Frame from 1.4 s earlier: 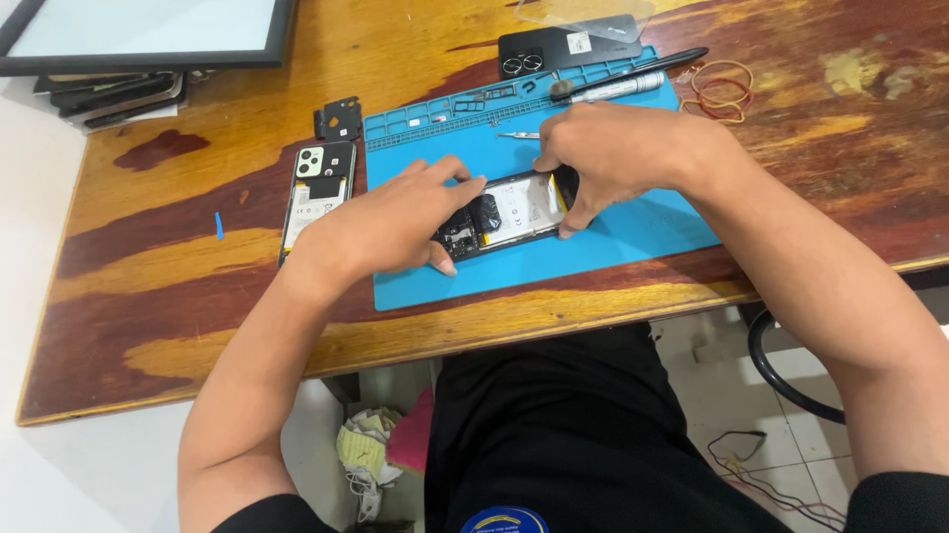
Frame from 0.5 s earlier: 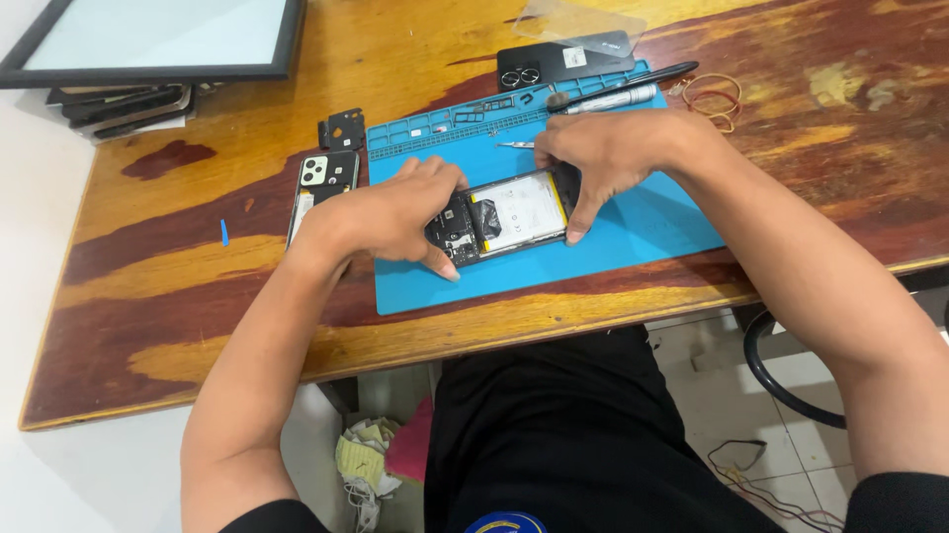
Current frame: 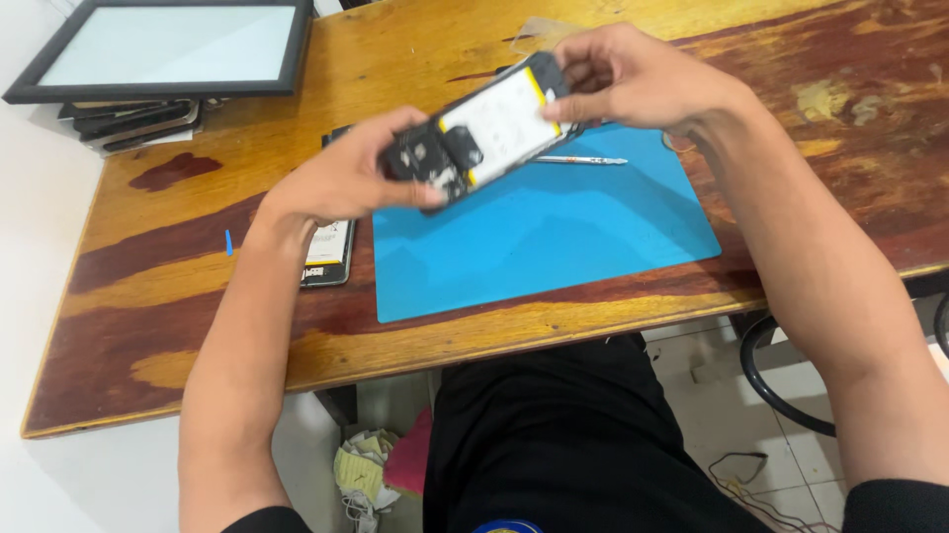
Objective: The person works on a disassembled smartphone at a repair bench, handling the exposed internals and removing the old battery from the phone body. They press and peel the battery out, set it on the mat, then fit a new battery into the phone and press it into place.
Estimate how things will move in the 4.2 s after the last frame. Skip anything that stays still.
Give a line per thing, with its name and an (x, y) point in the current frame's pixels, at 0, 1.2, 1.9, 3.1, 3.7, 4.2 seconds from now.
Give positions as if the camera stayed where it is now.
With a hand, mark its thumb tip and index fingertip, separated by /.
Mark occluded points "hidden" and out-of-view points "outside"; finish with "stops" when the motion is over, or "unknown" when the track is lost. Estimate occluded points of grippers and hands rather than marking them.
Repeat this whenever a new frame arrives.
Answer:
open black smartphone with exposed battery: (480, 132) (475, 65) (480, 82) (485, 85) (485, 89) (480, 68)
left hand: (444, 199)/(450, 143) (407, 85)/(435, 87) (464, 133)/(440, 115) (470, 145)/(445, 103) (399, 81)/(440, 93) (422, 97)/(422, 50)
right hand: (542, 119)/(524, 93) (555, 20)/(526, 20) (525, 96)/(531, 36) (569, 13)/(540, 75) (564, 16)/(539, 80) (558, 19)/(534, 70)

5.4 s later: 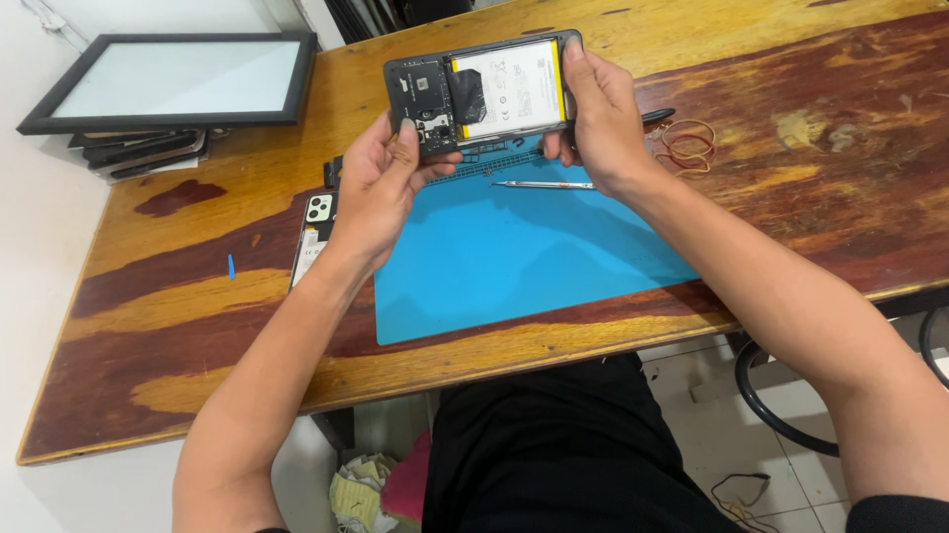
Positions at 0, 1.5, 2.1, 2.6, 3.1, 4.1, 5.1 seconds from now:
open black smartphone with exposed battery: (483, 93) (485, 106) (471, 118) (470, 118) (472, 123) (467, 178) (461, 136)
left hand: (413, 126)/(440, 110) (408, 118)/(404, 71) (464, 164)/(422, 96) (461, 169)/(419, 101) (369, 105)/(422, 121) (388, 108)/(419, 146) (360, 111)/(413, 121)
right hand: (574, 38)/(534, 82) (562, 45)/(531, 101) (515, 126)/(519, 102) (510, 153)/(513, 90) (557, 58)/(515, 113) (507, 134)/(493, 164) (531, 74)/(499, 107)

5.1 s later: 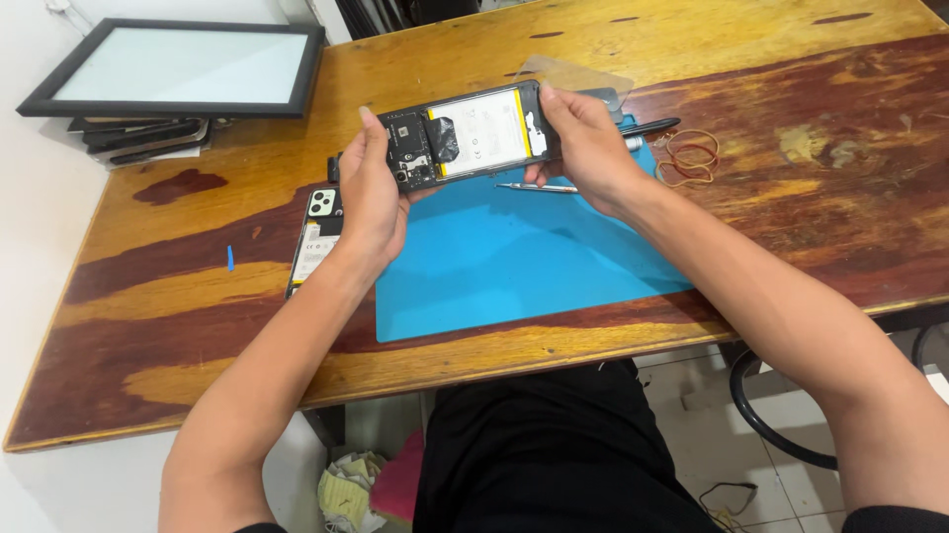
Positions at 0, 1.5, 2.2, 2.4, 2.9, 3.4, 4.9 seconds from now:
open black smartphone with exposed battery: (466, 136) (473, 108) (475, 105) (476, 114) (476, 172) (487, 164) (491, 174)
left hand: (366, 107)/(418, 119) (373, 121)/(426, 110) (375, 124)/(432, 115) (387, 116)/(446, 116) (430, 127)/(457, 141) (428, 127)/(462, 131) (418, 128)/(453, 152)
right hand: (539, 78)/(505, 110) (562, 42)/(518, 84) (510, 114)/(484, 135) (514, 105)/(492, 128) (506, 134)/(481, 153) (519, 116)/(488, 138) (509, 208)/(501, 123)

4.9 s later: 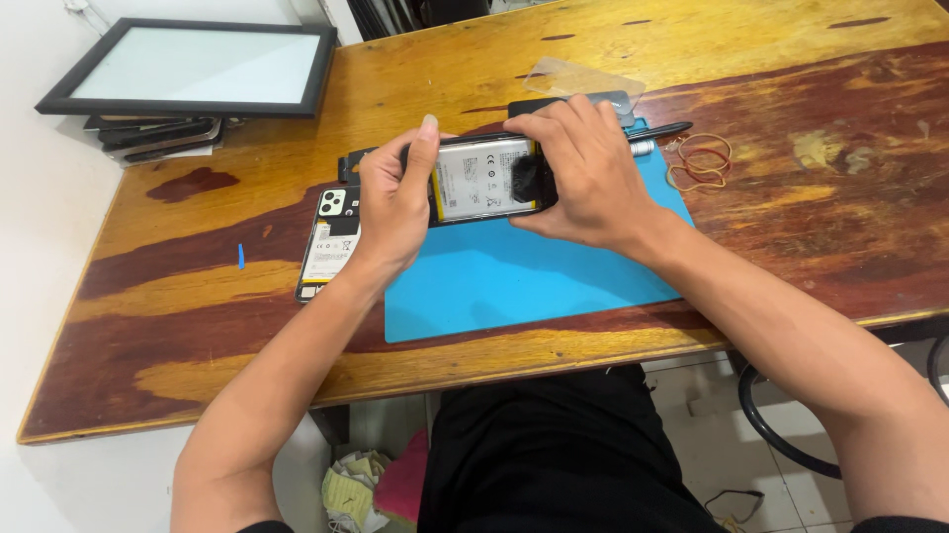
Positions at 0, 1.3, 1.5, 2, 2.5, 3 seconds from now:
open black smartphone with exposed battery: (500, 176) (514, 152) (512, 162) (456, 153) (489, 184) (505, 253)
left hand: (429, 129)/(462, 153) (427, 123)/(470, 143) (427, 124)/(466, 146) (485, 192)/(482, 158) (287, 36)/(386, 82) (430, 99)/(412, 108)
right hand: (517, 210)/(512, 125) (533, 192)/(525, 108) (517, 205)/(509, 114) (526, 170)/(549, 35) (517, 246)/(488, 142) (538, 295)/(495, 220)

